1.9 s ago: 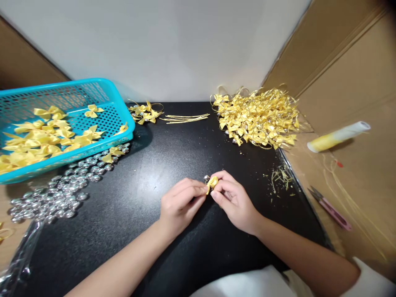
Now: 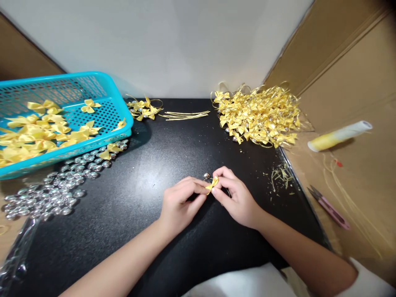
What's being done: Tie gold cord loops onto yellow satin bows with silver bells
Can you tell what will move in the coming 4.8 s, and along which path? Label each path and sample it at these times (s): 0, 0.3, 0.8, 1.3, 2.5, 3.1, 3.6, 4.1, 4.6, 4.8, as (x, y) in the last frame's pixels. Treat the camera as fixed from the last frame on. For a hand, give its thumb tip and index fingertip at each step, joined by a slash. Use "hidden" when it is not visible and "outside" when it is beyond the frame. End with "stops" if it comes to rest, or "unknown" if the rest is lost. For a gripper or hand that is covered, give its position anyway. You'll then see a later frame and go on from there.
yellow satin bow with silver bell: (212, 184) (211, 183) (211, 182) (211, 183) (212, 183) (214, 190) (216, 181) (205, 169) (212, 185) (214, 190)
sewing needle with yellow thread: hidden hidden hidden hidden hidden (214, 179) (269, 171) hidden (362, 103) (305, 116)
left hand: (209, 191)/(211, 197) (206, 189)/(208, 195) (205, 188)/(206, 193) (206, 189)/(207, 194) (205, 190)/(207, 195) (208, 193)/(210, 199) (207, 189)/(212, 194) (194, 170)/(197, 175) (211, 185)/(214, 188) (212, 186)/(214, 190)
right hand: (213, 188)/(218, 199) (213, 192)/(222, 202) (214, 191)/(223, 201) (213, 192)/(222, 201) (213, 192)/(219, 184) (213, 194)/(217, 190) (223, 183)/(223, 190) unknown

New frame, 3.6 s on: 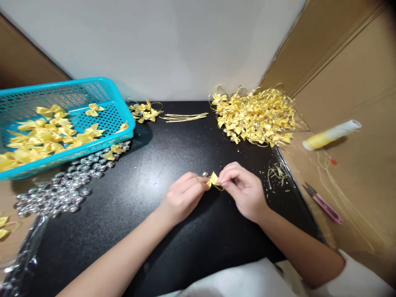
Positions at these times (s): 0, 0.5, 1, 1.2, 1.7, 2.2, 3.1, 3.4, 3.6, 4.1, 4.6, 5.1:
yellow satin bow with silver bell: (213, 179) (203, 168) (210, 182) (212, 187) (205, 159) (204, 151) (191, 176) (186, 177) (186, 177) (203, 209) (201, 198) (202, 196)
sewing needle with yellow thread: (259, 167) hidden (342, 105) (295, 116) (273, 129) (275, 125) (286, 137) (287, 144) (291, 149) (273, 141) (238, 115) (220, 116)
left hand: (206, 186)/(210, 191) (193, 169)/(196, 174) (209, 182)/(212, 185) (210, 184)/(212, 187) (209, 182)/(211, 180) (208, 159)/(202, 145) (194, 177)/(189, 179) (189, 173)/(183, 178) (189, 175)/(184, 173) (195, 218)/(210, 222) (193, 200)/(207, 190) (200, 203)/(205, 202)
right hand: (219, 180)/(220, 187) (390, 136)/outside (315, 110)/(317, 113) (296, 113)/(299, 117) (275, 124)/(281, 126) (272, 119)/(281, 123) (282, 134)/(288, 138) (284, 144)/(290, 147) (289, 152)/(293, 154) (268, 141)/(273, 142) (236, 114)/(239, 113) (221, 115)/(223, 114)

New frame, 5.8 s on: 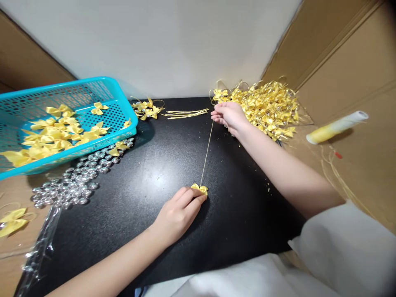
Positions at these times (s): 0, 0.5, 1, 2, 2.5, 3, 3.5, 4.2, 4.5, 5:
yellow satin bow with silver bell: (200, 190) (205, 194) (208, 190) (206, 195) (210, 196) (217, 199) (215, 202) (216, 202) (221, 198) (219, 199)
sewing needle with yellow thread: (214, 107) (210, 96) (226, 60) (206, 107) (201, 110) (184, 118) (187, 130) stops
left hand: (202, 203)/(207, 198) (201, 183)/(202, 178) (201, 187)/(199, 189) (208, 207)/(207, 208) (212, 206)/(210, 208) (215, 211)/(222, 207) (206, 204)/(209, 199) (206, 197)/(207, 196) (207, 205)/(215, 198) (207, 206)/(214, 199)
right hand: (215, 108)/(215, 108) (209, 99)/(215, 101) (212, 69)/(223, 72) (206, 112)/(207, 109) (200, 114)/(199, 114) (184, 119)/(186, 121) (203, 149)/(209, 151) (213, 191)/(213, 193) (218, 184)/(214, 188) (222, 184)/(216, 192)

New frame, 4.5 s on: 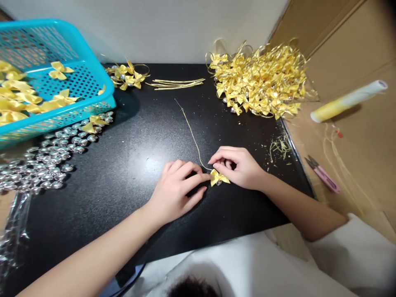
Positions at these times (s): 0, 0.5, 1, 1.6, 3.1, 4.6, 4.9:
left hand: (203, 186)/(211, 178) (203, 187)/(210, 180) (203, 186)/(209, 183) (206, 193)/(216, 184) (206, 198)/(218, 181) (204, 196)/(219, 183) (203, 193)/(217, 182)
right hand: (216, 164)/(211, 168) (219, 164)/(213, 172) (215, 173)/(210, 174) (214, 172)/(216, 176) (195, 122)/(196, 124) (191, 76)/(188, 80) (197, 74)/(192, 80)

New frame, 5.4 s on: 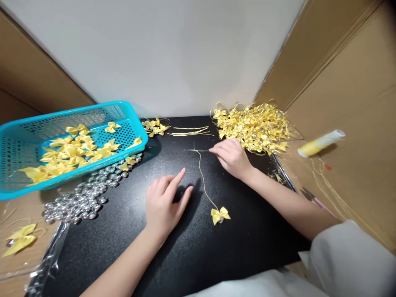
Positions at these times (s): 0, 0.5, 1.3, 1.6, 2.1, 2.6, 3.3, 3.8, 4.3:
short gold cord: (203, 150) (208, 184) (213, 190) (216, 193) (218, 201) (216, 209) (218, 207) (218, 203) (219, 203)
left hand: (186, 187)/(186, 170) (196, 184)/(197, 184) (205, 190)/(201, 193) (211, 200)/(205, 200) (210, 203)/(210, 203) (212, 206)/(213, 196) (213, 206)/(214, 199) (209, 201)/(211, 203) (212, 201)/(214, 205)
right hand: (214, 152)/(208, 155) (223, 185)/(216, 187) (218, 191)/(223, 193) (221, 191)/(227, 191) (220, 197)/(224, 197) (217, 201)/(212, 202) (216, 200)/(217, 205) (219, 196)/(218, 202) (217, 196)/(212, 196)

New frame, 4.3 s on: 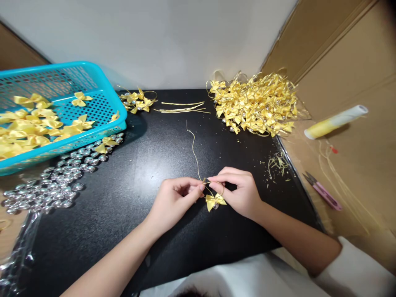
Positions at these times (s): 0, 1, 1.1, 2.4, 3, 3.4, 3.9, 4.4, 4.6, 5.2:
yellow satin bow with silver bell: (215, 201) (215, 201) (215, 201) (215, 201) (216, 198) (205, 187) (206, 182) stops
left hand: (206, 188)/(208, 191) (205, 191)/(210, 193) (205, 191)/(209, 195) (201, 197)/(203, 197) (209, 198)/(205, 201) (202, 187)/(200, 187) (204, 184)/(197, 186) (209, 190)/(208, 187) stops
right hand: (212, 182)/(206, 182) (209, 185)/(205, 187) (208, 187)/(206, 185) (213, 181)/(213, 189) (219, 175)/(218, 183) (214, 181)/(214, 186) stops

